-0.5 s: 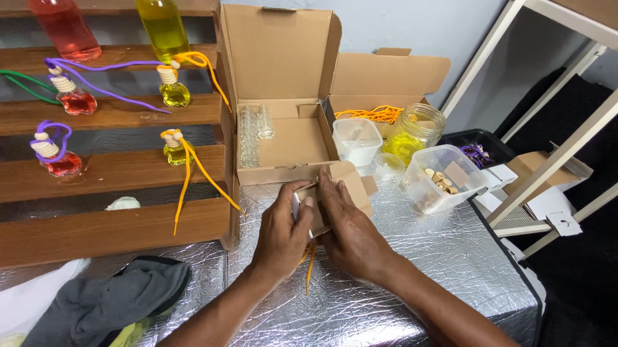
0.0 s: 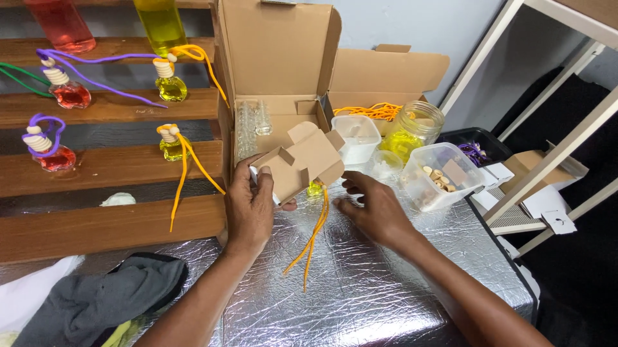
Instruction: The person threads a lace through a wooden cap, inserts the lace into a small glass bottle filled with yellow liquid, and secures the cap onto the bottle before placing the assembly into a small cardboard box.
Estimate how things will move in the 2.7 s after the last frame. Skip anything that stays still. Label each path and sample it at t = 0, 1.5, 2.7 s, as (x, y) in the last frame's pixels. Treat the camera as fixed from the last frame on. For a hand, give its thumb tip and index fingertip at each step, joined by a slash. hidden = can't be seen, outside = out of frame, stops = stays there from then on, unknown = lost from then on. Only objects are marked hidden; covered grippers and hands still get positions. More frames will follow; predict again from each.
small cardboard box: (297, 164) (308, 179) (314, 187)
small yellow bottle with wooden cap and orange lace: (315, 189) (288, 207) (292, 207)
left hand: (267, 169)/(267, 156) (286, 190)/(289, 171) (286, 198)/(287, 181)
right hand: (337, 206)/(342, 177) (295, 201)/(282, 187) (298, 197)/(294, 196)

